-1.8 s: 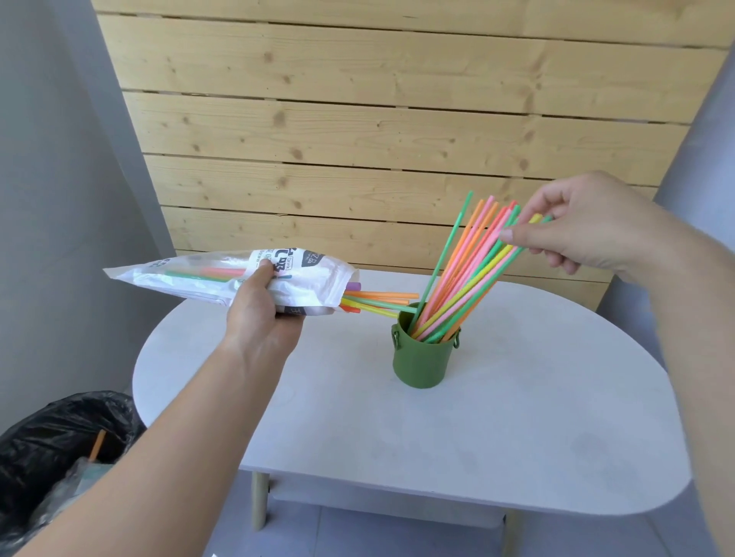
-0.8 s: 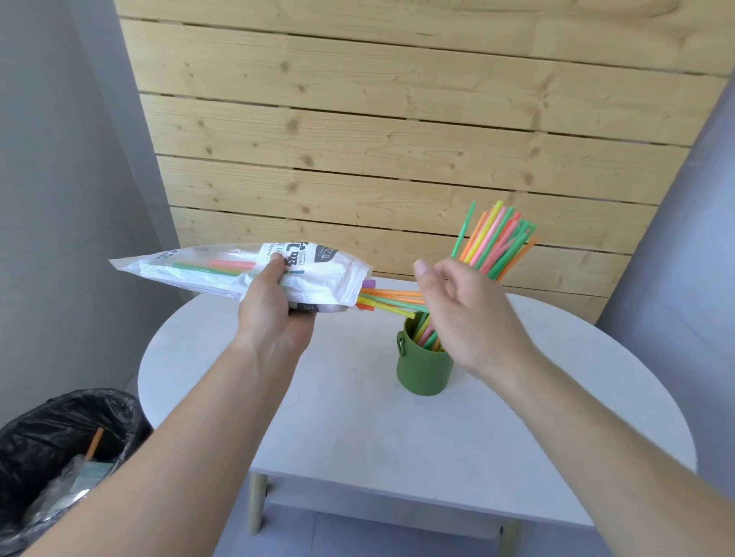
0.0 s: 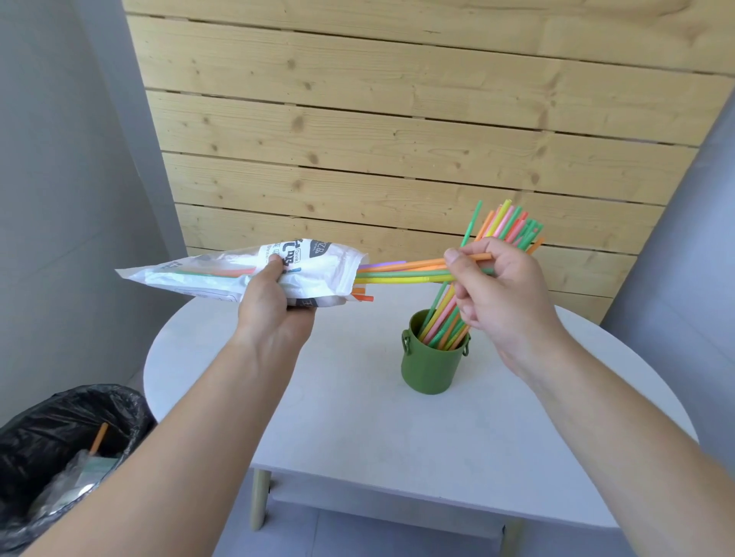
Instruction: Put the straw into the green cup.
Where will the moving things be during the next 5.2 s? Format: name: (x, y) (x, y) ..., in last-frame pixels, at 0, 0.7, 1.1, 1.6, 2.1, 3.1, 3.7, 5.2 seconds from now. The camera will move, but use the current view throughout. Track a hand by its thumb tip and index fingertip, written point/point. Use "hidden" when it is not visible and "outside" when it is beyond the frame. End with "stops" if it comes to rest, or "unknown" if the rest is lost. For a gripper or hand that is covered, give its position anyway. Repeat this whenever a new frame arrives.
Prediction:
white plastic straw package: (253, 272) (241, 278) (235, 281) (246, 281) (260, 282) (254, 283) (263, 241) (269, 262)
bunch of thin orange, yellow, green and red straws: (358, 273) (409, 260) (453, 257) (548, 268) (516, 285) (452, 271) (461, 249) (461, 249)
bunch of thick yellow, purple and pink straws: hidden hidden hidden hidden hidden hidden (329, 268) (355, 275)
left hand: (295, 254)/(299, 252) (281, 258)/(288, 257) (277, 260)/(285, 258) (289, 264)/(294, 261) (303, 264)/(307, 262) (295, 266)/(297, 265) (313, 233)/(317, 234) (314, 248)/(317, 248)
right hand: (448, 252)/(452, 261) (505, 229)/(507, 234) (546, 224)/(552, 233) (633, 224)/(644, 237) (552, 235)/(563, 246) (455, 218)/(475, 181) (434, 273)/(401, 309) (424, 270)/(420, 288)

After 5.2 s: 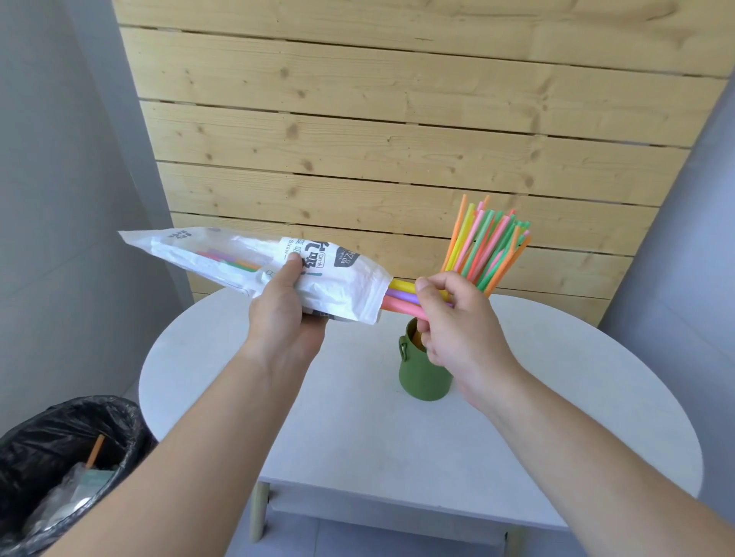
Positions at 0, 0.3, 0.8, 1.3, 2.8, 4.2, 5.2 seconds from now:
white plastic straw package: (264, 271) (263, 272) (251, 280) (247, 283) (253, 286) (258, 284) (261, 270)
bunch of thick yellow, purple and pink straws: (350, 283) (357, 282) (404, 272) (479, 262) (473, 294) (444, 288) (439, 286)
left hand: (309, 256)/(312, 256) (307, 257)/(308, 257) (293, 260)/(296, 260) (286, 262)/(289, 263) (291, 266)/(295, 263) (297, 265)/(300, 262) (298, 251)/(307, 247)
right hand: (419, 277)/(415, 294) (419, 279)/(415, 290) (463, 249)/(465, 276) (537, 234)/(536, 262) (475, 251)/(499, 256) (438, 282)/(450, 248) (456, 262)/(452, 285)

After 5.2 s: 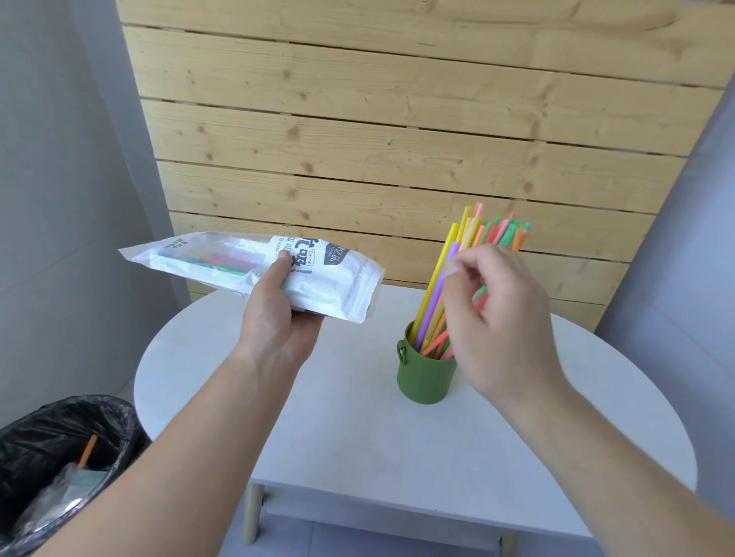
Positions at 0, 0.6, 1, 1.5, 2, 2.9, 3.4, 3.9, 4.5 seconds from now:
white plastic straw package: (260, 271) (262, 273) (262, 273) (264, 265) (264, 186) (255, 282) (249, 286) (259, 288) (259, 287)
bunch of purple and green straws: hidden hidden hidden hidden (299, 238) (361, 279) (456, 257) (524, 260) (543, 281)
left hand: (297, 252)/(307, 249) (301, 255)/(305, 250) (302, 254)/(305, 250) (301, 245)/(313, 241) (339, 231)/(339, 218) (293, 264)/(297, 260) (290, 268)/(295, 264) (300, 274)/(307, 269) (298, 269)/(303, 267)
right hand: (455, 266)/(451, 288) (474, 254)/(494, 221) (527, 226)/(514, 245) (443, 252)/(429, 283) (408, 293)/(351, 307) (426, 256)/(423, 270) (518, 217)/(506, 235) (595, 218)/(583, 238) (624, 234)/(613, 255)

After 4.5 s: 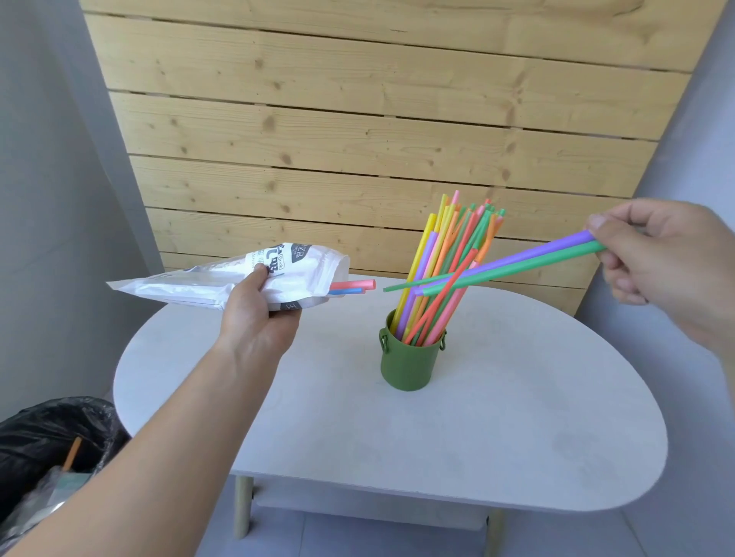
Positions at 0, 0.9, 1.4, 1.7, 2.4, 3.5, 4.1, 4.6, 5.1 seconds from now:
white plastic straw package: (237, 280) (242, 281) (241, 279) (240, 278) (241, 278) (239, 219) (254, 180) (234, 191) (226, 243)
bunch of purple and green straws: (511, 263) (460, 292) (448, 294) (440, 306) stops
bunch of pink and blue straws: (285, 291) (289, 294) (289, 294) (288, 293) (289, 294) (307, 269) (333, 269) (331, 270) (333, 279)
bunch of thin yellow, blue and pink straws: hidden hidden hidden hidden hidden hidden (255, 195) (218, 196) (217, 249)
left hand: (276, 261)/(281, 259) (282, 266)/(287, 264) (280, 262)/(282, 258) (280, 262)/(280, 258) (282, 262)/(283, 259) (298, 223)/(303, 219) (348, 232)/(353, 223) (316, 220)/(326, 208) (283, 230)/(292, 220)
right hand: (590, 216)/(581, 236) (471, 251)/(484, 245) (454, 276)/(457, 242) (471, 271)/(470, 237) (471, 288)/(461, 259) (401, 277)/(364, 320) (405, 294)/(369, 325) (392, 287)/(380, 308) (394, 284)/(391, 291)

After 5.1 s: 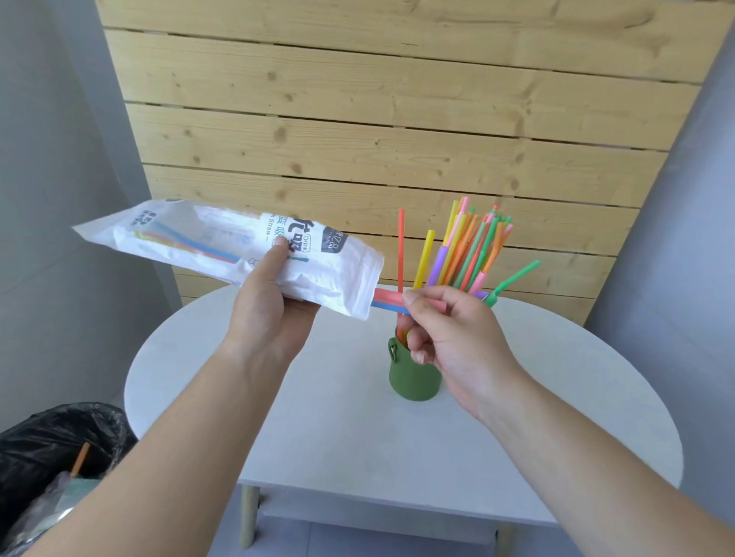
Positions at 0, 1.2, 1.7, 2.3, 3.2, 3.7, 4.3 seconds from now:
white plastic straw package: (239, 253) (233, 272) (235, 271) (231, 274) (235, 274) (234, 273) (233, 254)
bunch of pink and blue straws: (345, 289) (546, 280) (537, 278) (458, 298) (445, 298) (468, 287) (468, 287)
bunch of thin yellow, blue and pink straws: (230, 258) (238, 286) (239, 283) (235, 285) (238, 285) (238, 284) (234, 262)
left hand: (295, 240)/(304, 230) (280, 255)/(286, 249) (283, 254)/(286, 249) (277, 255)/(281, 250) (281, 256)/(286, 249) (281, 254)/(286, 249) (282, 236)/(292, 227)
right hand: (405, 294)/(402, 301) (588, 251)/(584, 251) (561, 248)/(563, 239) (464, 268)/(480, 268) (456, 246)/(461, 239) (448, 257)/(446, 238) (475, 157)/(447, 209)

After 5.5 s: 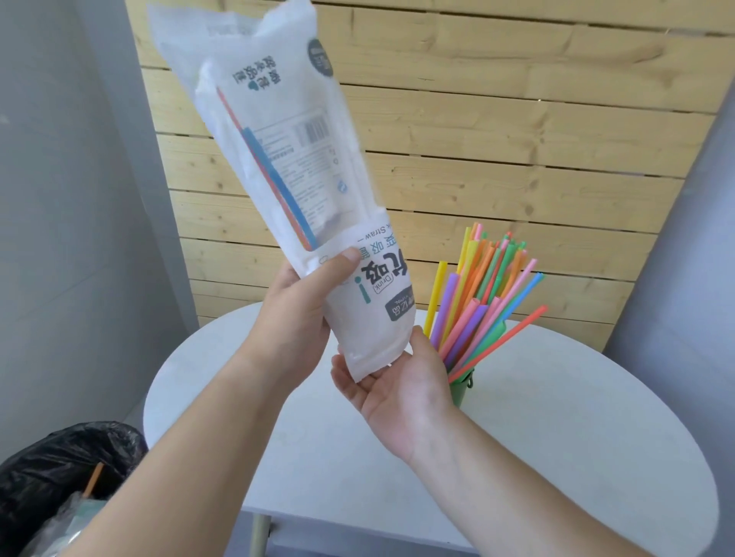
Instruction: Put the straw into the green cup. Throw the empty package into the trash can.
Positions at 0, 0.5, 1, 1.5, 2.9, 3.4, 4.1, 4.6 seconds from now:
white plastic straw package: (304, 184) (352, 197) (268, 194) (232, 232) (262, 283) (262, 279) (265, 279) (247, 260)
bunch of thin yellow, blue and pink straws: (303, 234) (336, 240) (309, 284) (315, 301) (488, 312) (459, 313) (455, 319) (469, 291)
left hand: (353, 258)/(363, 235) (357, 262)/(368, 235) (313, 262)/(325, 228) (280, 259)/(279, 251) (283, 281)/(294, 263) (282, 277)/(290, 257) (284, 275)/(291, 255) (275, 274)/(289, 246)
right hand: (412, 321)/(352, 330) (411, 326)/(354, 327) (358, 337)/(348, 353) (378, 330)/(379, 328) (529, 255)/(537, 260) (456, 280)/(468, 273) (438, 291)/(458, 270) (347, 273)/(385, 270)

